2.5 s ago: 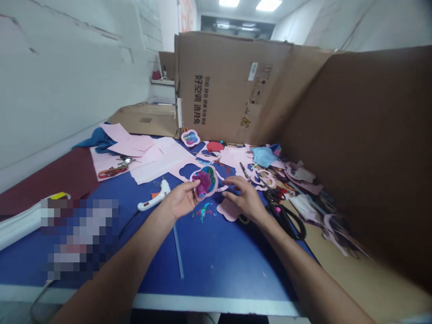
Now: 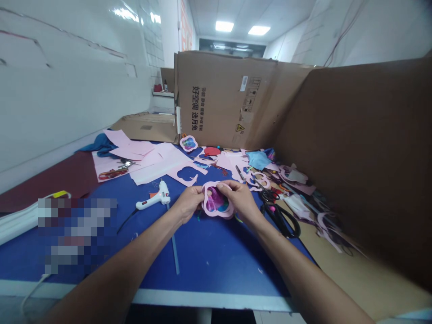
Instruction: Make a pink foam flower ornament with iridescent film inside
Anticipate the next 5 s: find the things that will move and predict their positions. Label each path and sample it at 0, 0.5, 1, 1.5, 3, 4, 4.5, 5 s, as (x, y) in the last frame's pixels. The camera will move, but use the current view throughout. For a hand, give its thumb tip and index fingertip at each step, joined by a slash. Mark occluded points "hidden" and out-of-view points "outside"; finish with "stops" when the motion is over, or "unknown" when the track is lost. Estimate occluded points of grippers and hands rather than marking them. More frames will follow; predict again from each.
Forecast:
pink foam flower outline ring: (219, 200) (219, 198) (220, 203) (221, 202) (216, 203) (211, 192) (213, 192) (216, 190)
left hand: (219, 193)/(213, 198) (215, 192)/(210, 197) (219, 195)/(214, 199) (221, 195)/(219, 197) (217, 188)/(215, 195) (212, 185)/(211, 186) (216, 187)/(213, 188) (213, 184)/(213, 187)

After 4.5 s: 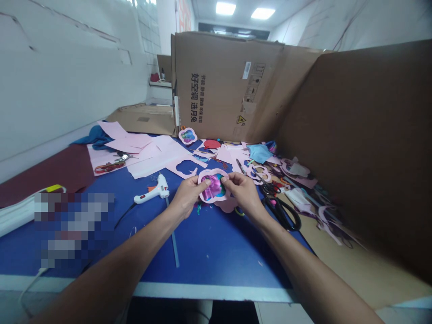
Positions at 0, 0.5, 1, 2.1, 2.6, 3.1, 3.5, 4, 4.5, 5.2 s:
pink foam flower with iridescent film: (213, 186) (215, 184) (211, 186) (204, 184) (204, 183) (203, 181) (205, 185) (205, 182) (207, 182) (204, 185)
pink foam flower outline ring: (213, 185) (216, 184) (212, 186) (206, 182) (207, 180) (211, 176) (211, 174) (207, 183) (208, 182) (206, 185)
left hand: (216, 181)/(213, 182) (212, 177)/(212, 181) (212, 181)/(212, 182) (189, 169)/(206, 173) (194, 174)/(201, 173) (195, 176)/(199, 173) (198, 179)/(203, 177) (197, 173)/(203, 173) (199, 174)/(206, 175) (206, 173)/(208, 176)
right hand: (220, 177)/(222, 183) (221, 177)/(224, 183) (218, 179)/(221, 183) (214, 187)/(218, 183) (216, 184)/(221, 187) (221, 181)/(226, 185) (227, 179)/(226, 179) (224, 185)/(215, 185) (226, 182)/(218, 182) (224, 187)/(214, 186)

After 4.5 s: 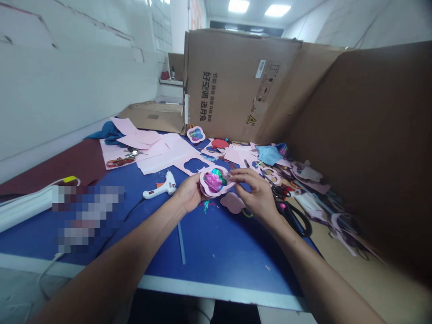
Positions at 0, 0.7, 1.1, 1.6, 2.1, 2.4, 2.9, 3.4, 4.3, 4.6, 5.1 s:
pink foam flower with iridescent film: (215, 181) (212, 183) (214, 185) (221, 192) (221, 192) (222, 192) (214, 182) (213, 182) (216, 185) (217, 186) (221, 192)
pink foam flower outline ring: (217, 181) (214, 184) (216, 186) (223, 195) (223, 194) (224, 194) (214, 184) (215, 185) (217, 186) (217, 186) (222, 192)
left hand: (207, 172)/(215, 173) (215, 171)/(216, 175) (221, 180)/(216, 177) (227, 186)/(224, 182) (224, 185)/(223, 184) (226, 187)/(221, 186) (217, 177)/(213, 177) (215, 177)/(211, 177) (219, 183)/(217, 179) (219, 183)/(217, 179) (225, 188)/(221, 185)
right hand: (236, 181)/(227, 181) (233, 186)/(223, 185) (229, 180)/(230, 169) (226, 184)/(227, 172) (226, 183)/(227, 173) (226, 183)/(227, 173) (225, 188)/(226, 180) (224, 185)/(230, 189) (228, 182)/(233, 186) (227, 182)/(230, 178) (225, 182)/(228, 185)

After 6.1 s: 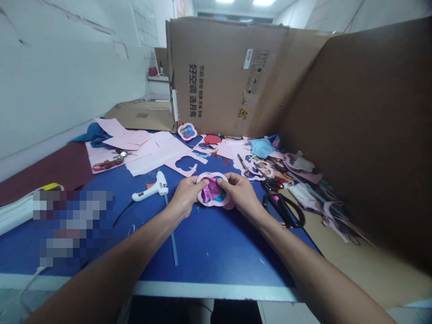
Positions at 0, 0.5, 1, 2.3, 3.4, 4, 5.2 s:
left hand: (212, 180)/(208, 185) (208, 179)/(201, 179) (208, 178)/(202, 175) (206, 178)/(200, 178) (210, 185)/(202, 182) (204, 182)/(200, 176) (206, 179)/(201, 181)

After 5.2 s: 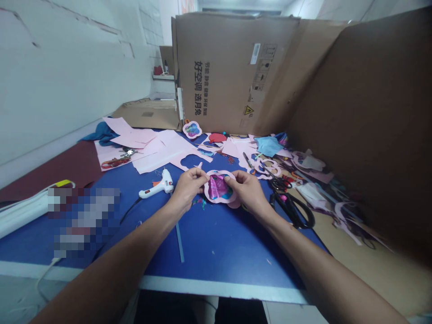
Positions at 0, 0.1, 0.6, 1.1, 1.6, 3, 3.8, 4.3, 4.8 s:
left hand: (211, 177)/(206, 179) (211, 177)/(207, 179) (216, 180)/(211, 185) (216, 180)/(210, 183) (211, 177)/(206, 180) (215, 175)/(213, 178) (215, 176)/(214, 180) stops

